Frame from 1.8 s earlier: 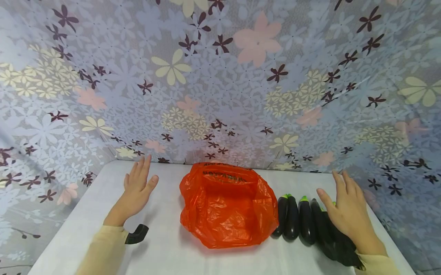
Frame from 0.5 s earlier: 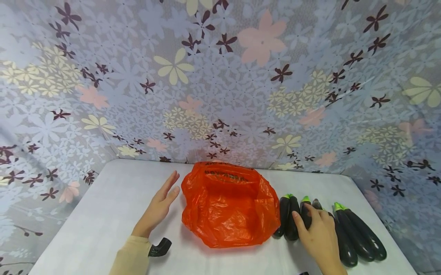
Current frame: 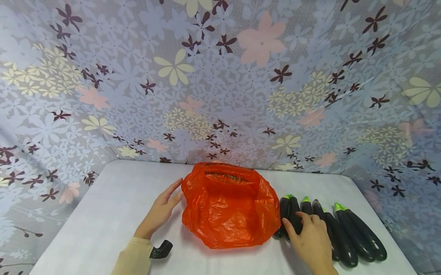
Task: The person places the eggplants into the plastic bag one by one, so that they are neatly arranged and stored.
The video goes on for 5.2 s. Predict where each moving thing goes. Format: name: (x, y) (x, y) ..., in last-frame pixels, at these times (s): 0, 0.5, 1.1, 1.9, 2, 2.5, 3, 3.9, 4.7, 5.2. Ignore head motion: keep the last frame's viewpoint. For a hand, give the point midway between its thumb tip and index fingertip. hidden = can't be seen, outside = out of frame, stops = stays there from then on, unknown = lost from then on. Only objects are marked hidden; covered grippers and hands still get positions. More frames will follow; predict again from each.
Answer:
dark purple eggplant: (283, 213) (283, 213) (283, 211) (280, 209) (281, 208) (290, 205) (290, 201) (260, 203) (234, 207) (223, 209)
right hand: (295, 217) (290, 219) (285, 217) (287, 213) (288, 212) (298, 211) (299, 209) (269, 215) (243, 217) (231, 215)

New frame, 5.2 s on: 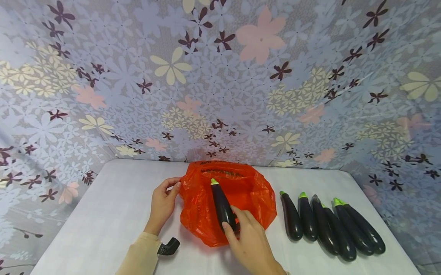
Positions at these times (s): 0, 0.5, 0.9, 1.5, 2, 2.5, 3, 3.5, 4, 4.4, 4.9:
dark purple eggplant: (223, 208) (219, 208) (216, 207) (211, 206) stops
right hand: (231, 214) (228, 212) (223, 205) (217, 207) (217, 210) (222, 201) (239, 197) (260, 197) (282, 198) (293, 201) (301, 203)

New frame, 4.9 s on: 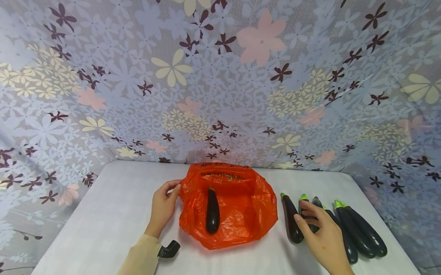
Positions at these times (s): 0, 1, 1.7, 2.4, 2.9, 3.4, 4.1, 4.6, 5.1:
right hand: (302, 205) (307, 215) (302, 219) (295, 224) (295, 226) (295, 226) (301, 221) (304, 219) (307, 214)

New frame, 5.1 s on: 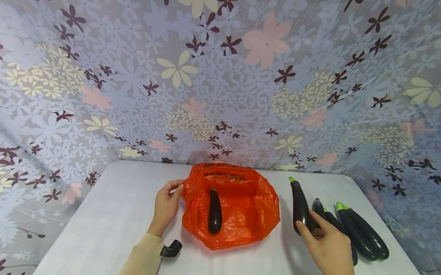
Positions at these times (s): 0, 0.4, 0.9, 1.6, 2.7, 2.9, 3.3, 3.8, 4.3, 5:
dark purple eggplant: (300, 207) (301, 205) (298, 202) (278, 206) (250, 214) (247, 214) (244, 214) (240, 212) (235, 208) (229, 203)
right hand: (310, 215) (311, 212) (306, 209) (286, 215) (258, 222) (255, 222) (250, 219) (247, 216) (241, 211) (235, 203)

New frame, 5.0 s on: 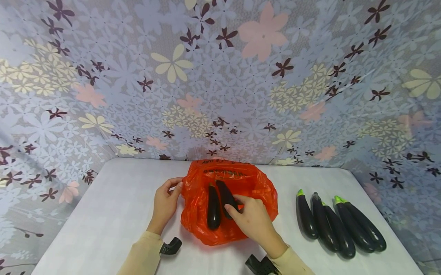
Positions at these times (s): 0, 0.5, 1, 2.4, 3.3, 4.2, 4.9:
right hand: (233, 200) (231, 202) (231, 206) (236, 205) (281, 200) (313, 198) (314, 204)

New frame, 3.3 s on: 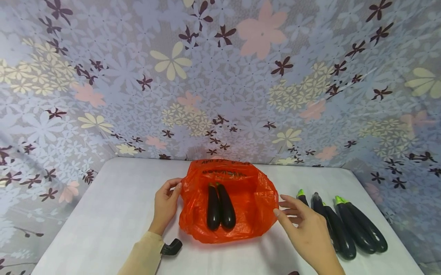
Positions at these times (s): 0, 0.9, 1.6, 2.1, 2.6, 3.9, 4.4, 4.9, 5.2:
dark purple eggplant: (302, 199) (302, 199) (302, 199) (307, 212) (307, 211) (309, 191) (306, 189) (295, 178) (289, 175)
right hand: (281, 200) (313, 198) (314, 204) (312, 212) (311, 218) (312, 204) (309, 203) (301, 200) (293, 199)

